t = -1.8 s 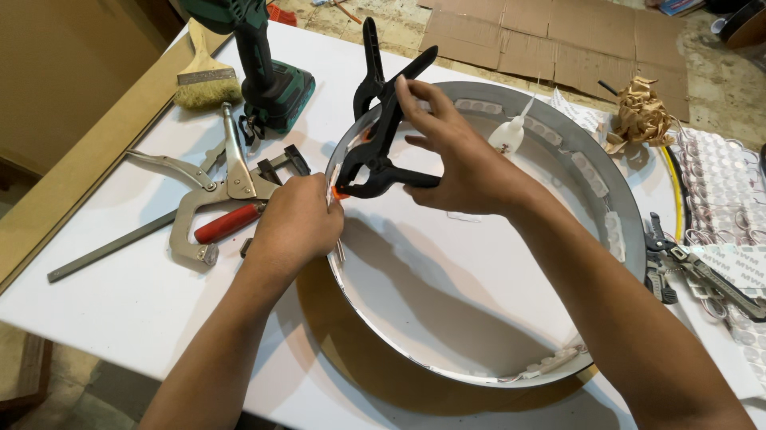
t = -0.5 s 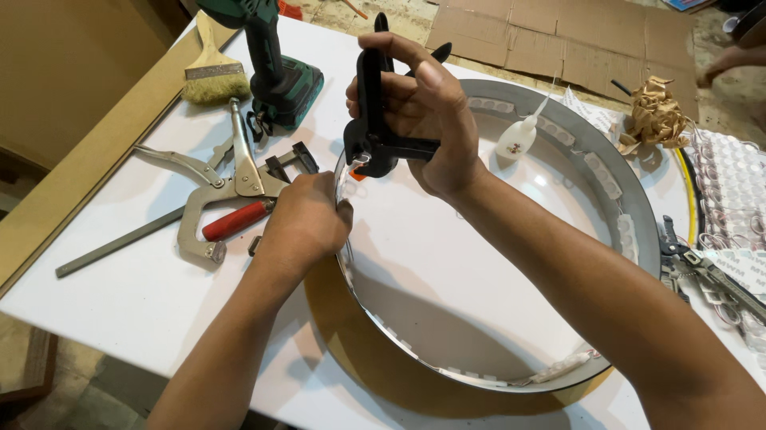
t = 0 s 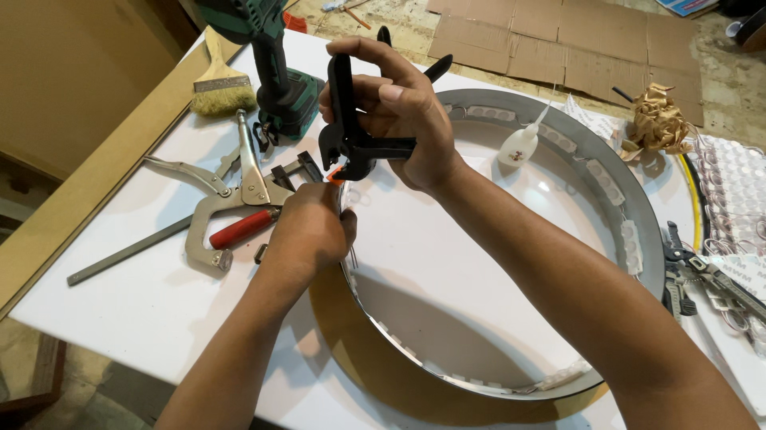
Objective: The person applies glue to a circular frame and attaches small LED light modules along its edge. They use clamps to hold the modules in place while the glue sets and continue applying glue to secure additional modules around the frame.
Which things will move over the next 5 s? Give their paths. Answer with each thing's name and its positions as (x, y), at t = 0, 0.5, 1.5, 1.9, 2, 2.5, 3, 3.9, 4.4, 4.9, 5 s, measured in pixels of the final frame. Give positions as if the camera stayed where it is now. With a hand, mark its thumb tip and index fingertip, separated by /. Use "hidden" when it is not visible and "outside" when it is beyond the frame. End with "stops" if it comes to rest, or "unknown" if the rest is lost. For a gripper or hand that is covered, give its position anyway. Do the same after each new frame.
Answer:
black spring clamp with orange tips: (349, 141) (354, 148) (348, 152) (342, 156) (343, 157) (339, 157) (330, 153) (358, 154) (355, 155) (348, 165) (341, 171)
left hand: (344, 217)/(335, 226) (342, 214)/(338, 220) (344, 217)/(333, 231) (342, 216)/(335, 225) (342, 218)/(338, 222) (343, 211)/(340, 205) (346, 209)/(337, 204) (346, 218)/(335, 223) (347, 221)/(330, 218) (347, 214)/(340, 221) (347, 215)/(339, 222)
right hand: (380, 98)/(330, 51) (380, 114)/(323, 67) (367, 111)/(301, 91) (347, 103)/(283, 93) (369, 80)/(281, 90) (366, 150)/(268, 99) (337, 174)/(278, 116) (384, 145)/(344, 88) (381, 143)/(342, 102) (345, 145)/(312, 118) (340, 150)/(306, 125)

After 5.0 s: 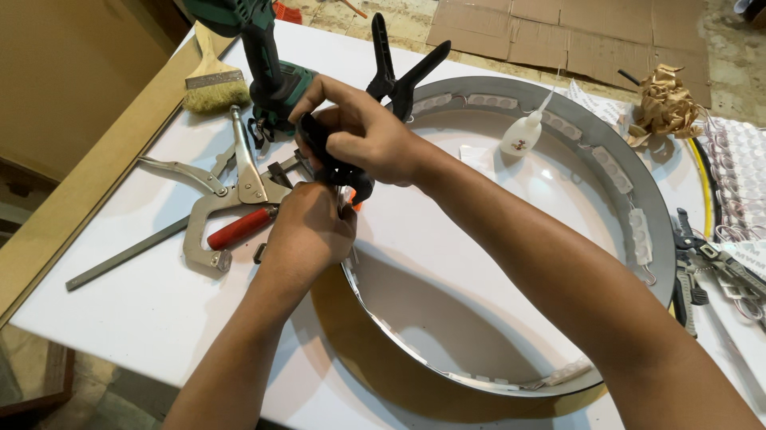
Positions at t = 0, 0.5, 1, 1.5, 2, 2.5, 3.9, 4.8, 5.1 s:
black spring clamp with orange tips: (340, 166) (345, 150) (348, 147) (348, 148) (353, 145) (356, 148) (349, 149) stops
left hand: (348, 210)/(340, 218) (349, 213)/(342, 215) (339, 203)/(344, 210) (346, 206)/(347, 208) (358, 201)/(337, 206) (364, 197)/(333, 200) (359, 193)/(340, 192) (348, 198)/(343, 189) (347, 199)/(342, 200)
right hand: (338, 144)/(302, 118) (356, 129)/(312, 95) (365, 131)/(314, 91) (368, 134)/(315, 91) (379, 136)/(333, 87) (383, 134)/(348, 92) (363, 127)/(324, 93) (357, 128)/(314, 94) (353, 129)/(309, 98)

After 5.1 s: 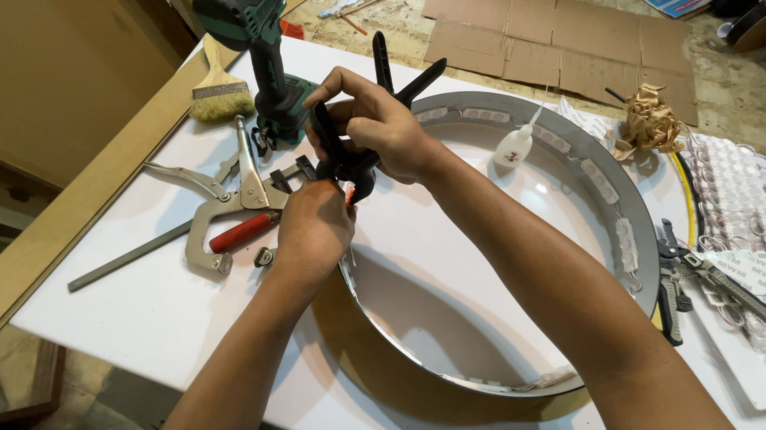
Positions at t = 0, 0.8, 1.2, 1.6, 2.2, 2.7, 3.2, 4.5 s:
black spring clamp with orange tips: (345, 161) (343, 163) (343, 163) (343, 163) (343, 163) (341, 165) (342, 142) (348, 138)
left hand: (345, 207)/(340, 208) (347, 233)/(330, 243) (350, 212)/(332, 226) (341, 206)/(332, 207) (338, 206)/(335, 209) (318, 164)/(326, 171) (326, 131)/(324, 167) (363, 179)/(337, 139)
right hand: (353, 139)/(313, 110) (379, 85)/(350, 86) (377, 186)/(370, 178) (346, 215)/(357, 186) (353, 222)/(357, 186) (465, 217)/(473, 193) (519, 171)/(549, 137) (387, 72)/(393, 81)

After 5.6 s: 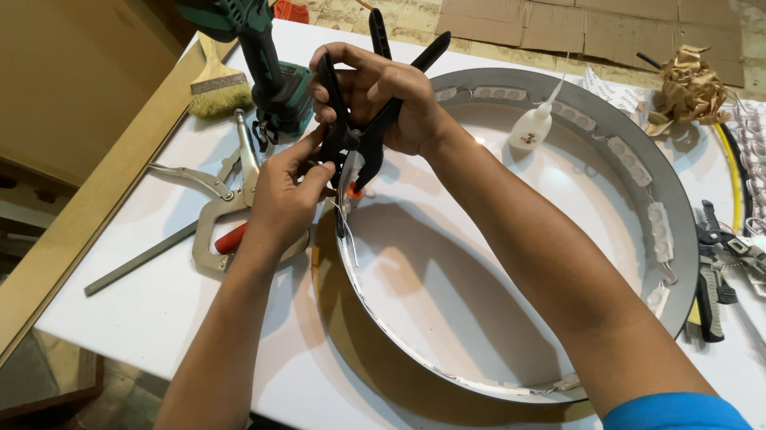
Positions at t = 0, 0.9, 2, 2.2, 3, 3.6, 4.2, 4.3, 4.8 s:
small white glue bottle: (531, 127) (531, 127) (531, 127) (531, 127) (533, 129) (462, 174) (441, 194) (436, 200) (424, 203)
left hand: (328, 165)/(333, 116) (351, 204)/(334, 164) (356, 185)/(349, 164) (319, 148)/(332, 144) (330, 147)/(344, 154) (330, 149)/(343, 167) (335, 147)/(342, 179) (334, 147)/(343, 174) (333, 147)/(344, 173)
right hand: (373, 106)/(319, 73) (370, 128)/(308, 92) (355, 109)/(306, 75) (353, 94)/(330, 85) (521, 136)/(576, 108) (466, 184)/(455, 154) (441, 200)/(411, 177) (436, 205)/(403, 183) (430, 213)/(401, 188)

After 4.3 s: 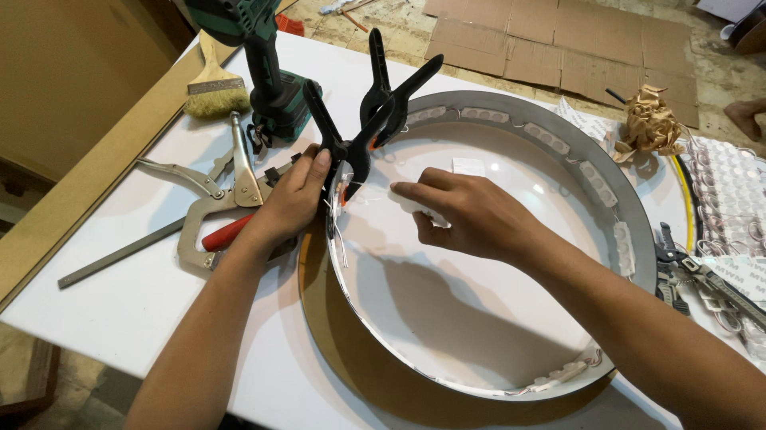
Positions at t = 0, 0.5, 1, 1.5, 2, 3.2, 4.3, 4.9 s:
small white glue bottle: (424, 205) (412, 208) (414, 206) (417, 211) (417, 214) (406, 219) (412, 215) (438, 197)
right hand: (423, 211)/(393, 189) (417, 219)/(390, 193) (416, 216)/(391, 189) (415, 219)/(390, 190) (418, 220)/(390, 194) (402, 222)/(382, 200) (411, 222)/(386, 197) (437, 205)/(411, 182)

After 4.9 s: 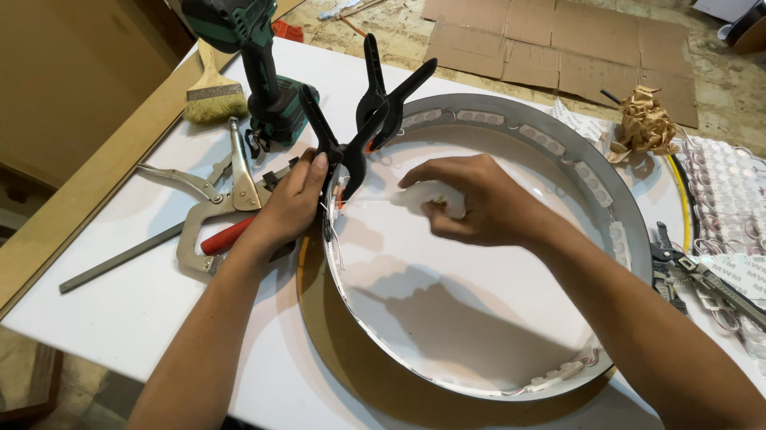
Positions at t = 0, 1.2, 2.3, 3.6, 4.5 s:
black spring clamp with orange tips: (341, 154) (340, 155) (342, 155) (324, 228) (330, 278)
round gray frame with LED modules: (488, 246) (489, 247) (486, 247) (485, 268) (479, 253)
small white glue bottle: (431, 199) (492, 163) (492, 163) (532, 195) (540, 160)
left hand: (324, 158)/(335, 178) (338, 214)/(317, 215) (339, 208)/(318, 162) (342, 272)/(304, 245) (319, 287)/(327, 224)
right hand: (431, 207)/(404, 185) (489, 175)/(483, 148) (485, 183)/(479, 156) (528, 212)/(523, 195) (535, 181)/(534, 159)

